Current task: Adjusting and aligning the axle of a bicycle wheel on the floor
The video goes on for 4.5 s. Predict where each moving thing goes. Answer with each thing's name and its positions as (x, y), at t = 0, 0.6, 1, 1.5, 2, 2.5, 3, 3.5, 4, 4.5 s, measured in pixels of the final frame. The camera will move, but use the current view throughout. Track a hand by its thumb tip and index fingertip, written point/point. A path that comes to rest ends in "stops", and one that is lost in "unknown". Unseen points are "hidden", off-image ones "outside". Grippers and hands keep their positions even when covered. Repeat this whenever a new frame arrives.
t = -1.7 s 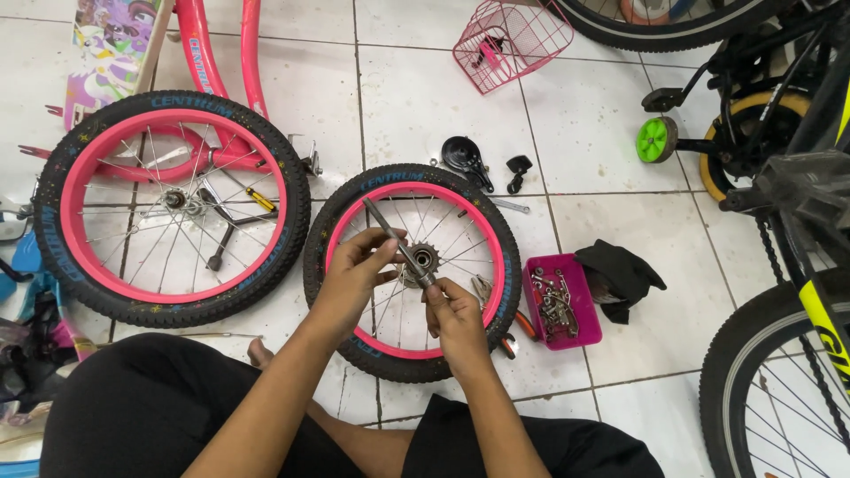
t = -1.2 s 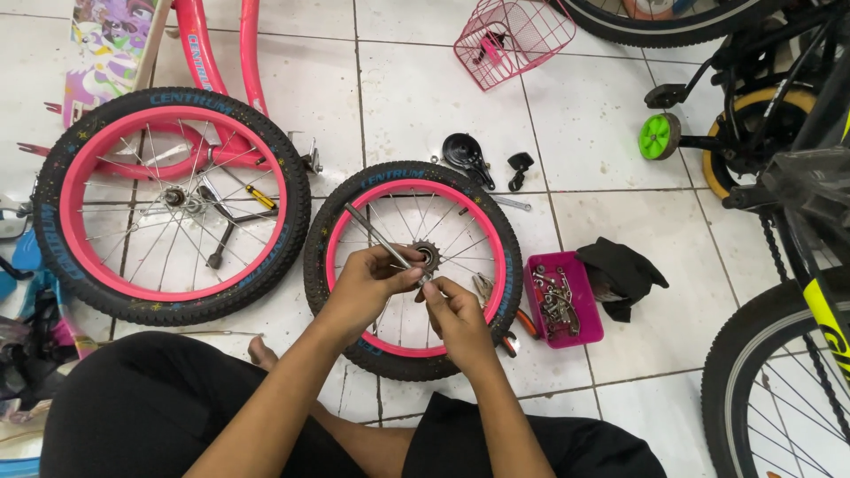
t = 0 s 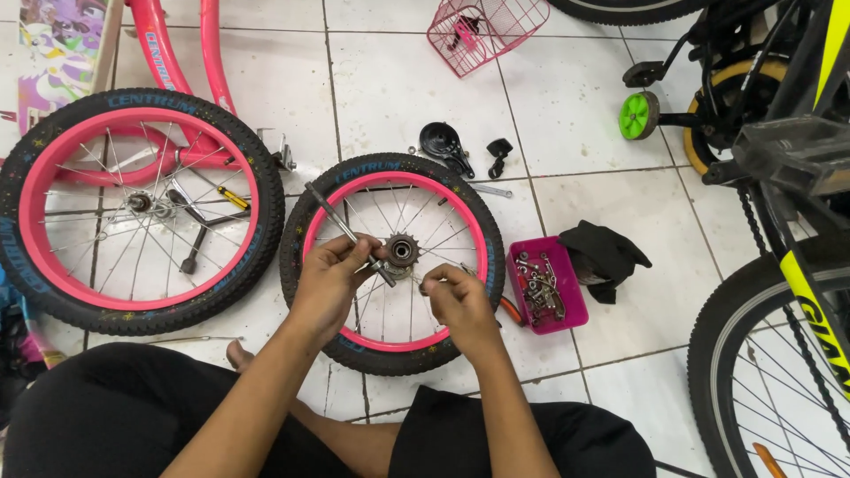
threaded metal axle: (351, 235) (369, 246) (378, 251) (389, 252) (387, 249) (387, 248) (386, 242) (370, 232) (346, 228) (349, 227)
metal axle spacer: (425, 288) (462, 270) (494, 280) hidden hidden hidden hidden hidden hidden hidden
left hand: (367, 238)/(379, 244) (385, 254)/(394, 258) (393, 261)/(402, 266) (402, 266)/(410, 270) (401, 264)/(410, 268) (401, 262)/(409, 266) (404, 258)/(402, 256) (386, 242)/(387, 239) (363, 227)/(360, 227) (368, 228)/(365, 226)
right hand: (430, 285)/(423, 294) (454, 278)/(452, 288) (491, 262)/(483, 263) (491, 320)/(489, 319) (499, 308)/(491, 299) (497, 312)/(492, 298) (392, 291)/(404, 263) (386, 282)/(397, 268) (387, 262)/(402, 246) (391, 258)/(390, 250)

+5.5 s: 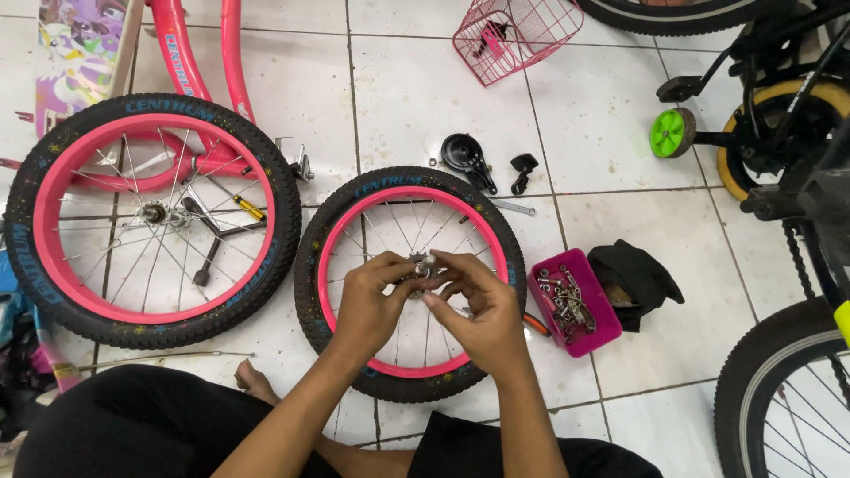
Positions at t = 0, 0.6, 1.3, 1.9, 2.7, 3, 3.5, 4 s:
left hand: (426, 283)/(423, 273) (403, 318)/(382, 264) (411, 275)/(408, 295) (417, 276)/(407, 292) (424, 281)/(411, 299) (424, 279)/(410, 300) (422, 275)/(407, 297) (402, 266)/(395, 285)
right hand: (421, 298)/(430, 254) (453, 261)/(456, 257) (428, 272)/(429, 258) (447, 281)/(435, 250) (430, 270)/(429, 249) (449, 267)/(439, 255) (464, 276)/(455, 257) (518, 337)/(506, 331)

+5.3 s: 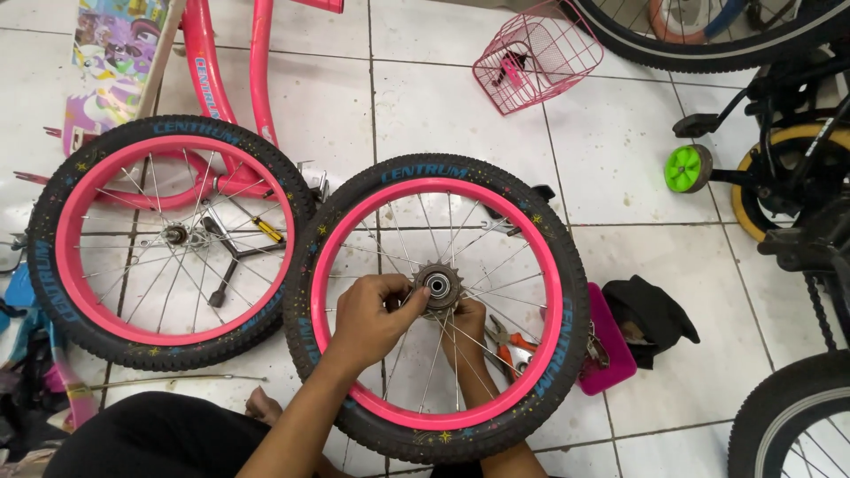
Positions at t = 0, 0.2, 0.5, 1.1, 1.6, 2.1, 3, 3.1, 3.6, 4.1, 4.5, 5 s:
pink-rimmed bicycle wheel with sprocket: (436, 305) (438, 307) (445, 309) (455, 315) (424, 309) (413, 303) (447, 320) (452, 324) (443, 321) (414, 319) (404, 312) (402, 313)
threaded metal axle: (438, 287) (438, 288) (447, 292) (466, 304) (485, 315) (475, 320) (429, 307) (422, 305) (400, 298) (382, 304) (393, 309) (391, 307)
left hand: (424, 290)/(414, 314) (425, 292)/(411, 317) (425, 287)/(410, 319) (389, 280)/(403, 306) (365, 279)/(395, 301) (358, 284)/(389, 289) (361, 278)/(402, 314) (368, 281)/(407, 322) (384, 290)/(373, 281) (362, 301)/(364, 290) (351, 295)/(350, 284) (327, 300)/(337, 284)
right hand: (431, 301)/(430, 296) (430, 304)/(428, 302) (438, 306)/(436, 305) (466, 298)/(463, 280) (482, 315)/(470, 317) (473, 320)/(457, 307) (457, 328)/(453, 318) (455, 327)/(452, 314) (449, 328)/(453, 306) (448, 321)/(444, 293) (450, 319)/(447, 310) (456, 316)/(452, 312)

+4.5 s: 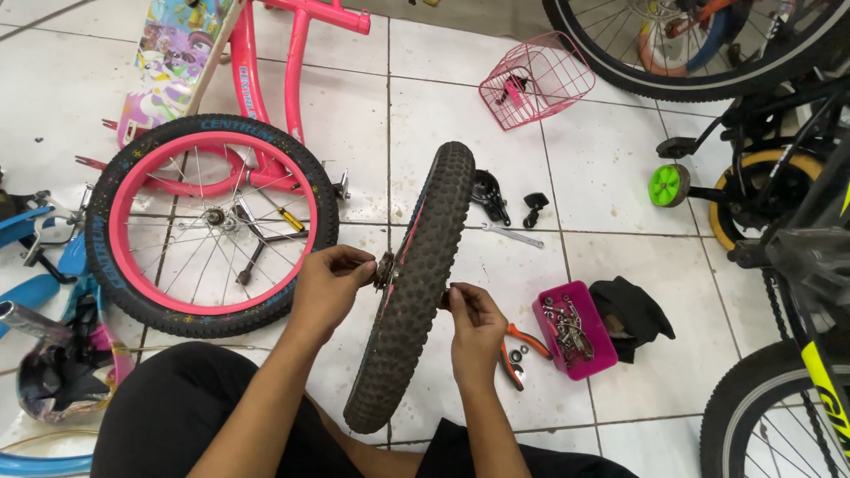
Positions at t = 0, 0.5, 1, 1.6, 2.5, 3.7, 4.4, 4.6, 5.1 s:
pink-rimmed bicycle wheel with sprocket: (414, 285) (413, 285) (428, 285) (433, 285) (438, 287) (428, 281) (401, 273) (394, 272) (388, 270)
left hand: (371, 269)/(370, 261) (353, 271)/(360, 261) (362, 267)/(369, 259) (360, 259)/(370, 258) (361, 260)/(376, 261) (365, 270)/(375, 263) (382, 271)/(379, 261) (387, 278)/(379, 262) (382, 268)/(372, 260)
right hand: (452, 291)/(450, 286) (457, 289)/(454, 287) (469, 292)/(464, 290) (456, 291)/(460, 285) (445, 291)/(453, 284) (461, 292)/(464, 282) (464, 280)/(465, 275) (461, 279)/(462, 273) (530, 343)/(529, 339)

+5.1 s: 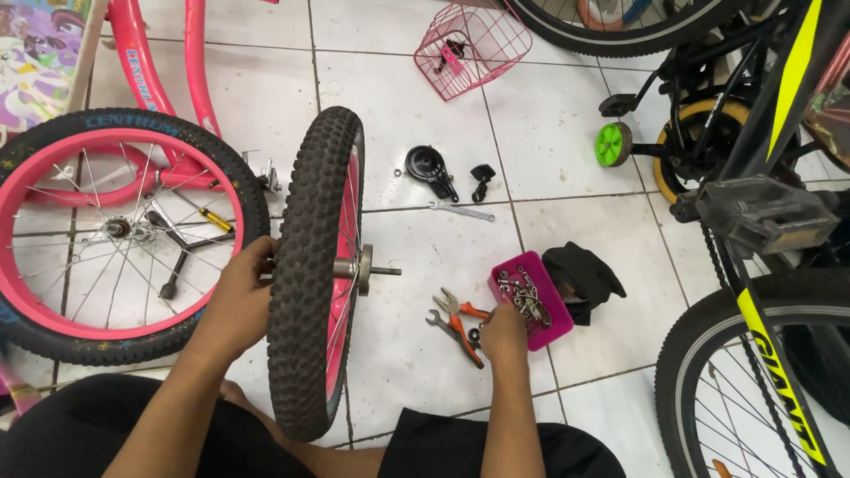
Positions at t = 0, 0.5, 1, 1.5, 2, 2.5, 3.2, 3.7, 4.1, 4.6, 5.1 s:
pink-rimmed bicycle wheel with sprocket: (316, 272) (326, 272) (324, 271) (335, 274) (339, 277) (338, 277) (357, 275) (369, 273) (363, 274) stops
metal axle spacer: (474, 335) (472, 325) (470, 314) (414, 272) (392, 276) (384, 277) hidden hidden hidden hidden hidden
left hand: (306, 272)/(300, 263) (308, 278)/(306, 267) (302, 278)/(303, 261) (310, 276)/(307, 261) (313, 278)/(308, 263) (313, 277)/(309, 263) (321, 279)/(310, 260) (307, 270)/(299, 244) (308, 270)/(303, 252) stops
right hand: (488, 327)/(487, 323) (469, 330)/(486, 326) (463, 322)/(475, 320) (405, 283)/(415, 260) (386, 294)/(396, 269) (382, 284)/(394, 270) (393, 279)/(405, 270) (403, 282)/(411, 274) (402, 282)/(409, 270) (447, 299)/(450, 284) (482, 326)/(486, 322)

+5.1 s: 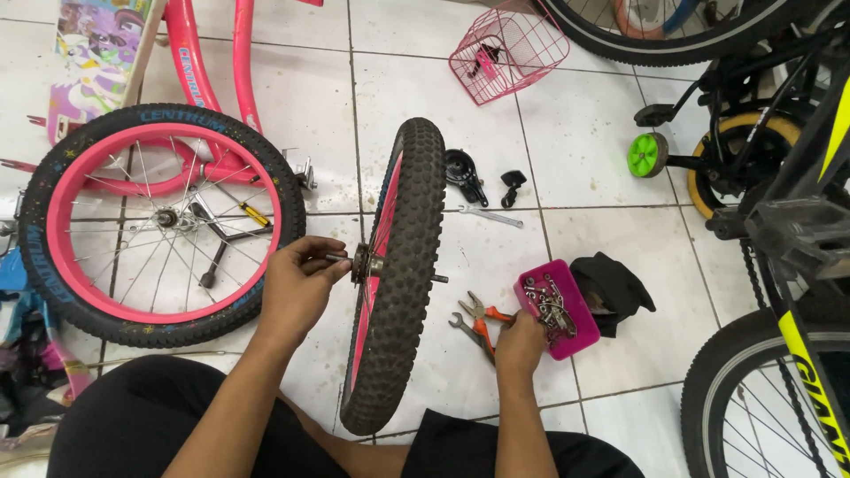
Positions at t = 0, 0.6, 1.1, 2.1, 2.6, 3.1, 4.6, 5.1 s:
right hand: (506, 329)/(510, 325) (506, 331)/(517, 321) (453, 294)/(458, 278) (445, 283)/(444, 271) (444, 284)/(447, 272) (444, 281)/(445, 271) (488, 272)/(468, 251) (481, 272)/(457, 259)

